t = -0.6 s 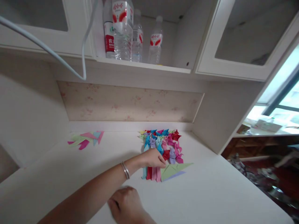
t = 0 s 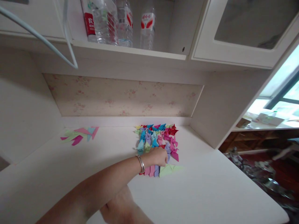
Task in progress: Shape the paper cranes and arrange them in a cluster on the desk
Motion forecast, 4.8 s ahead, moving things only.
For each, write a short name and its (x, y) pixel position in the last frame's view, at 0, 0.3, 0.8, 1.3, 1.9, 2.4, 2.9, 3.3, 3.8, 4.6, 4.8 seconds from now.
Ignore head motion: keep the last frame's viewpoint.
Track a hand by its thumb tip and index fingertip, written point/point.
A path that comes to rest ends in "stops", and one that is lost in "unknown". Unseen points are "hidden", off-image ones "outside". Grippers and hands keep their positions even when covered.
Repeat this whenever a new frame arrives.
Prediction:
light green folded paper triangle: (170, 169) (162, 171) stops
pink folded paper triangle: (83, 131) (83, 131) (83, 131) (83, 131) (82, 131) (85, 131) (102, 158) (111, 169) (113, 173) (113, 179) (114, 178)
left hand: (163, 165)/(166, 165) (160, 163)/(163, 161) (120, 158)/(117, 161) (87, 167)/(80, 175) (91, 169)/(83, 177) (87, 162)/(81, 172) (87, 163)/(93, 162) (98, 181)/(98, 158) (97, 174)/(103, 180) (101, 178)/(105, 176) (103, 177)/(105, 175)
right hand: (99, 202)/(96, 194) (100, 202)/(98, 198) (98, 201)/(101, 208) (100, 156)/(98, 158) (82, 138)/(86, 138) (90, 139)/(89, 139) (111, 173)/(111, 173) (127, 182)/(125, 186) (131, 170)/(131, 175) (127, 177)/(128, 181) (128, 178)/(128, 181)

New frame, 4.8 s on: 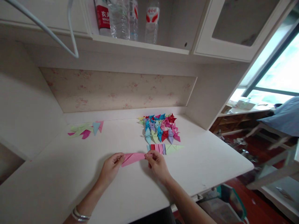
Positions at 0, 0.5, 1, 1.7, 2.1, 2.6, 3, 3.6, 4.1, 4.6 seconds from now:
pink folded paper triangle: (132, 159) (173, 145) (174, 147) (174, 148) (173, 147) (173, 147) (174, 148) (178, 147) stops
left hand: (125, 157)/(125, 157) (126, 156)/(126, 159) (127, 157)/(127, 160) (127, 157)/(127, 161) stops
right hand: (147, 155)/(146, 158) (183, 144)/(183, 146) (184, 144)/(184, 145) (183, 148)/(181, 145) (177, 151)/(173, 144) (177, 151)/(175, 147) (178, 150)/(177, 147) (169, 154)/(170, 147) (170, 154)/(171, 150) (170, 154)/(170, 149)

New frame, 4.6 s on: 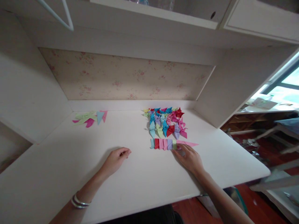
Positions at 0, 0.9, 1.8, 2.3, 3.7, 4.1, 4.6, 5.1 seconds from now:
light blue folded paper triangle: (100, 116) (100, 116) (100, 116) (100, 116) (100, 115) (101, 115) (109, 118) (139, 133)
left hand: (130, 151)/(131, 155) (130, 151)/(131, 155) (130, 151)/(131, 155) (130, 151)/(130, 156) (101, 121)/(98, 121) (102, 120)/(100, 118) (107, 127)/(107, 132) (133, 148)/(133, 151)
right hand: (176, 151)/(176, 146) (198, 148)/(194, 141) (192, 147)/(188, 143) (195, 147)/(190, 143) (120, 160)/(116, 163) (122, 160)/(117, 163) (123, 151)/(121, 150) (136, 140)/(133, 140)

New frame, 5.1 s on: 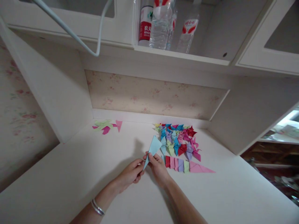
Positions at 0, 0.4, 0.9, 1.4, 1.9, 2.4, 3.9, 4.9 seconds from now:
light blue folded paper triangle: (154, 147) (147, 146) (139, 157) (141, 155) (141, 157) (143, 157) (204, 170) (200, 169)
left hand: (146, 161)/(145, 165) (135, 151)/(139, 156) (135, 151)/(135, 156) (137, 152)/(138, 155) (137, 155)/(139, 156) (140, 156)/(138, 151) (139, 156)/(138, 160) (120, 130)/(120, 130)
right hand: (150, 154)/(146, 153) (147, 155)/(143, 157) (148, 156)/(145, 152) (149, 157)/(145, 157) (149, 157)/(148, 152) (151, 156)/(148, 156) (209, 165)/(210, 164) (150, 173)/(154, 180)

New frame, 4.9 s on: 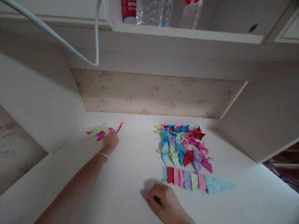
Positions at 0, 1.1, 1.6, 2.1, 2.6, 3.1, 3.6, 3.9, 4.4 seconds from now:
pink folded paper triangle: (120, 128) (180, 195) (205, 205) (226, 187) (225, 189) stops
left hand: (116, 137)/(115, 136) (166, 191)/(170, 201) (197, 195)/(199, 198) (217, 181)/(218, 179) (212, 179)/(211, 179) (145, 191)/(144, 195) (135, 191)/(135, 196) (135, 192)/(134, 198) (135, 186)/(130, 195)
right hand: (147, 196)/(153, 207) (190, 209)/(179, 192) (230, 223)/(218, 202) outside outside (219, 215)/(215, 199) (220, 211)/(216, 198) (221, 212)/(218, 198) (140, 173)/(139, 175)

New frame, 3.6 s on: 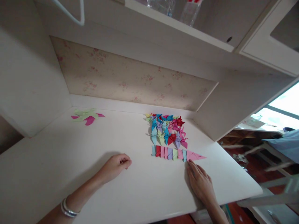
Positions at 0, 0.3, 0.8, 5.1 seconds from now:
magenta paper pinwheel: (90, 119) (90, 119) (90, 119) (106, 125)
left hand: (131, 161)/(130, 166) (131, 162)/(130, 167) (131, 158)/(126, 165) (105, 121)/(102, 123)
right hand: (189, 169)/(188, 162) (190, 169)/(189, 162) (135, 148)/(133, 150) unknown

